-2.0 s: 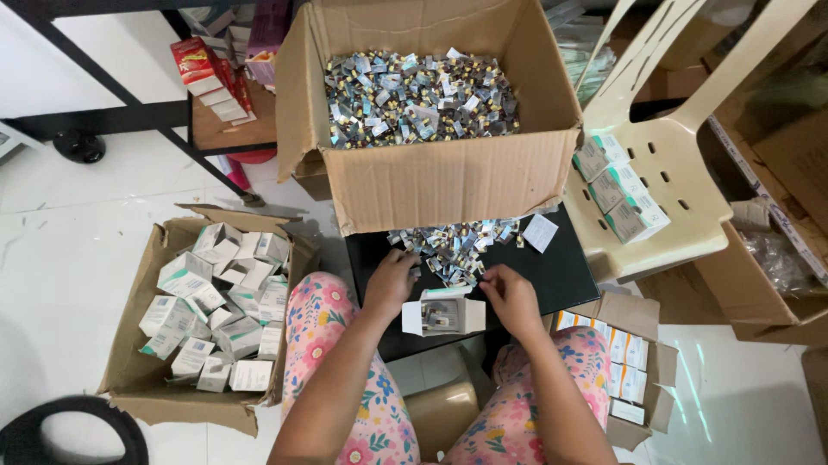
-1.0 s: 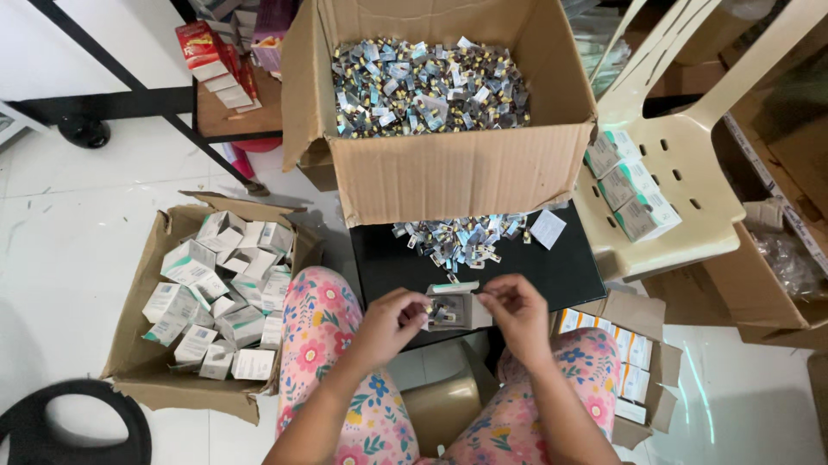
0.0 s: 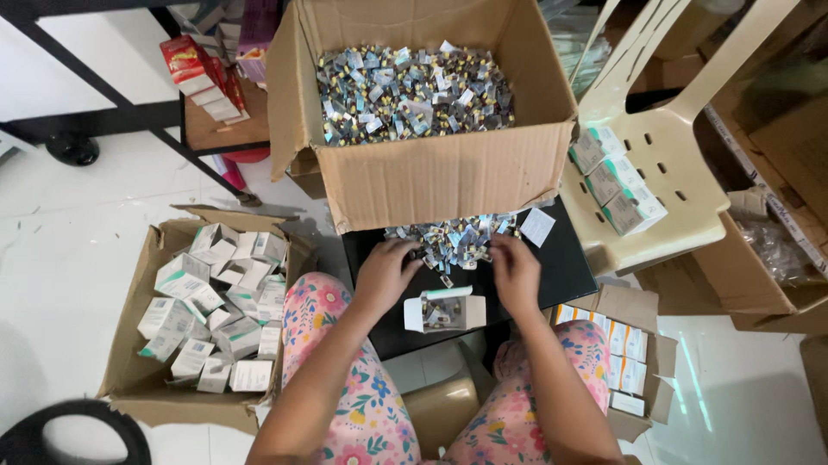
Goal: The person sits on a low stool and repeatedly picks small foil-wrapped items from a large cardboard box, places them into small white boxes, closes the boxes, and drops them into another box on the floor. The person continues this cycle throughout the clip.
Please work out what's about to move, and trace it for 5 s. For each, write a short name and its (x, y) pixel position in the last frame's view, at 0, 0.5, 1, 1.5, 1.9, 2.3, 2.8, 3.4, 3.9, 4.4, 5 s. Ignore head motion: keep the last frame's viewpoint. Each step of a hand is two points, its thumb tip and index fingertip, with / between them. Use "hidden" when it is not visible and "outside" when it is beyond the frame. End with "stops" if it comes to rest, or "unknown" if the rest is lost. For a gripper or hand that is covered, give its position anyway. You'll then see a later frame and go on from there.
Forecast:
small foil-wrapped capsule: hidden (419, 234) (405, 260) (449, 304) hidden hidden hidden hidden hidden hidden hidden
small foil-wrapped capsule: hidden (485, 241) (501, 252) (465, 303) (458, 305) hidden hidden hidden hidden hidden hidden
small foil-wrapped capsule: hidden hidden hidden hidden hidden hidden hidden (419, 246) (420, 281) (436, 301) (436, 305)
small foil-wrapped capsule: hidden hidden hidden hidden hidden hidden hidden (489, 251) (465, 304) (462, 302) (456, 304)
left hand: (423, 266)/(419, 249) (424, 249)/(428, 239) (411, 255)/(410, 252) (438, 305)/(437, 299) (438, 309)/(441, 299) (447, 315)/(453, 292) (426, 256)/(423, 232) (421, 247)/(420, 238) (420, 280)/(423, 271) (440, 306)/(441, 294) (442, 310)/(444, 299)
right hand: (493, 248)/(494, 239) (480, 250)/(489, 234) (492, 259)/(499, 243) (465, 313)/(462, 289) (455, 320)/(458, 290) (465, 310)/(471, 295) (469, 264)/(471, 238) (484, 251)/(489, 239) (469, 310)/(465, 296) (462, 311)/(459, 293) (466, 309)/(458, 294)

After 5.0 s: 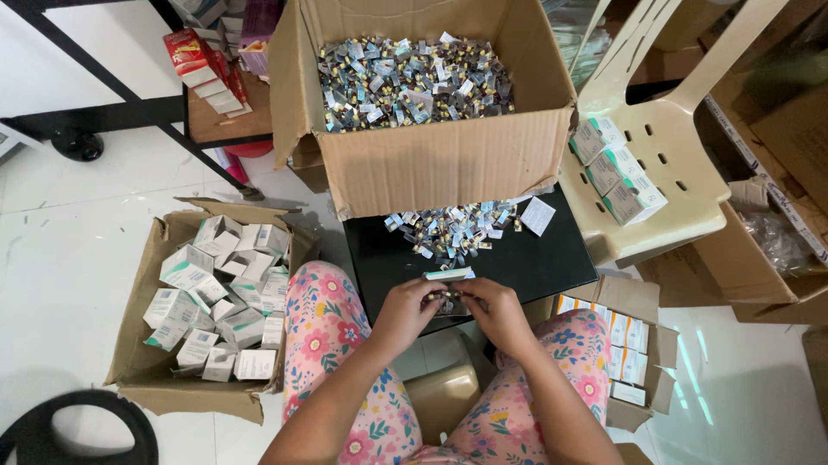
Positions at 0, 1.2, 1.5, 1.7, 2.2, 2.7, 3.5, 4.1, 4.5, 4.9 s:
small foil-wrapped capsule: hidden hidden hidden hidden (490, 245) (458, 297) hidden hidden hidden hidden
small foil-wrapped capsule: hidden hidden hidden hidden (481, 276) (481, 276) (481, 276) (492, 265) (498, 258) (492, 254)
left hand: (442, 301)/(444, 290) (447, 297)/(441, 287) (429, 263)/(429, 245) (425, 268)/(430, 254) (413, 243)/(414, 236) (433, 313)/(434, 305) (440, 301)/(436, 295) (417, 272)/(424, 265) (413, 257)/(413, 248) (412, 256)/(406, 253)
right hand: (465, 299)/(458, 284) (496, 268)/(494, 261) (469, 283)/(458, 245) (466, 258)/(462, 245) (484, 246)/(486, 239) (469, 304)/(463, 290) (455, 301)/(456, 285) (483, 263)/(479, 252) (501, 262)/(503, 252) (496, 253)/(498, 241)

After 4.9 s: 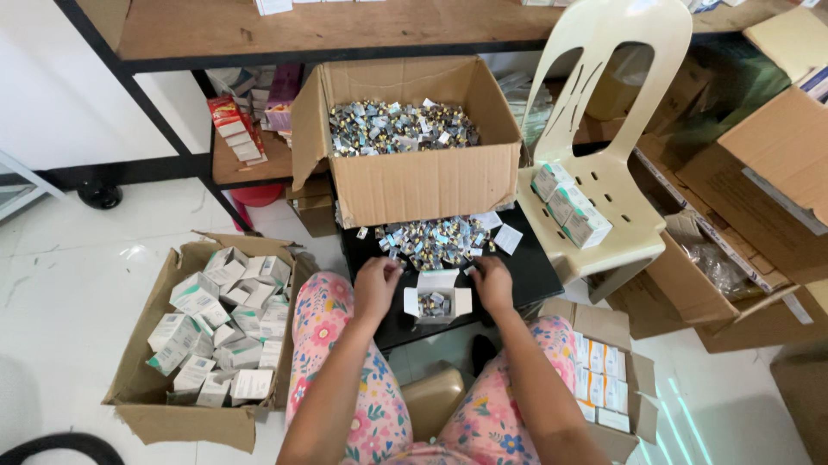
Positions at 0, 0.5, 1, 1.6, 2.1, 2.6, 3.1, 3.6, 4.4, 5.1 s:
small foil-wrapped capsule: hidden hidden hidden hidden hidden hidden hidden hidden (459, 257) (471, 280)
left hand: (400, 270)/(396, 268) (404, 263)/(402, 263) (408, 273)/(408, 261) (403, 280)/(404, 275) (417, 274)/(408, 284) (397, 261)/(393, 254) (404, 262)/(405, 256) (428, 299)/(432, 294) (392, 269)/(391, 267) (431, 298)/(427, 294)
right hand: (474, 272)/(475, 261) (462, 279)/(464, 274) (465, 265)/(462, 258) (489, 257)/(490, 250) (474, 256)/(473, 251) (459, 286)/(458, 279) (462, 248)/(462, 241) (452, 285)/(454, 278) (457, 262)/(460, 250) (478, 284)/(472, 277)

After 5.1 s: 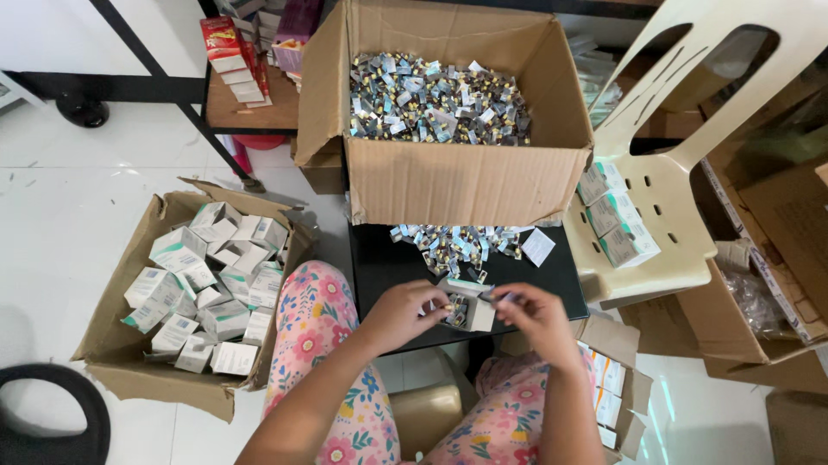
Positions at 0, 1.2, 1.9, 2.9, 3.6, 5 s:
small foil-wrapped capsule: (493, 296) (472, 306) hidden hidden hidden hidden
small foil-wrapped capsule: hidden hidden (488, 258) (468, 307) hidden hidden
left hand: (445, 315)/(441, 308) (421, 264)/(422, 247) (424, 249)/(427, 237) (449, 308)/(454, 299) (419, 262)/(424, 254) (419, 249)/(420, 239)
right hand: (501, 303)/(495, 292) (470, 313)/(471, 297) (486, 264)/(489, 252) (468, 316)/(464, 298) (478, 303)/(474, 292) (475, 311)/(476, 300)

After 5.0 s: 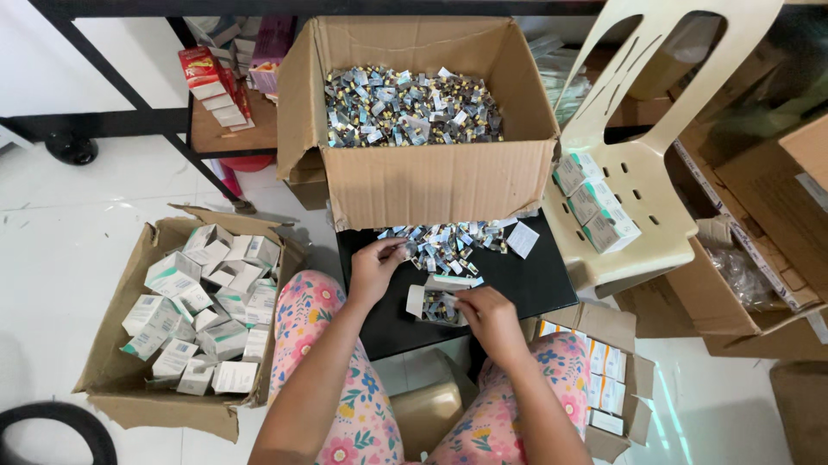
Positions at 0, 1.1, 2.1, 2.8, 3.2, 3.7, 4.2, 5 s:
left hand: (405, 250)/(405, 240) (433, 303)/(445, 284) (402, 256)/(407, 249) (419, 273)/(420, 266) (439, 304)/(440, 298) (406, 263)/(404, 256) (416, 258)/(414, 254) (415, 263)/(410, 265)
right hand: (463, 304)/(463, 293) (454, 296)/(455, 289) (464, 252)/(467, 247) (460, 307)/(462, 298) (463, 303)/(467, 295) (488, 273)/(491, 266) (470, 256)/(472, 250) (479, 289)/(479, 278)

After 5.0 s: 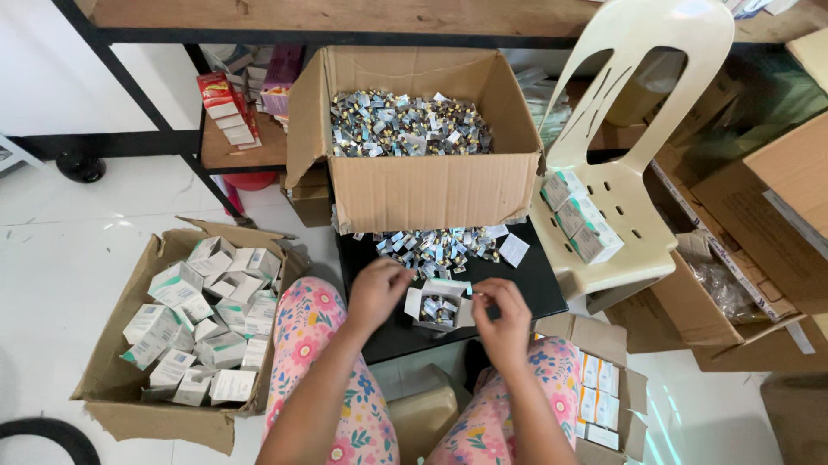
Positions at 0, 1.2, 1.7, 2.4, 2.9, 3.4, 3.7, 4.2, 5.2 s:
left hand: (413, 277)/(409, 279) (432, 313)/(426, 302) (408, 277)/(402, 276) (411, 286)/(413, 277) (408, 280)/(411, 272) (410, 283)/(404, 282) (416, 284)/(411, 277) (402, 275)/(406, 270) (397, 284)/(401, 272)
right hand: (474, 300)/(474, 290) (460, 310)/(458, 293) (465, 301)/(459, 291) (484, 295)/(486, 290) (465, 293)/(464, 285) (475, 296)/(477, 289) (470, 281)/(469, 271) (475, 282)/(474, 275) (467, 285)/(465, 277)

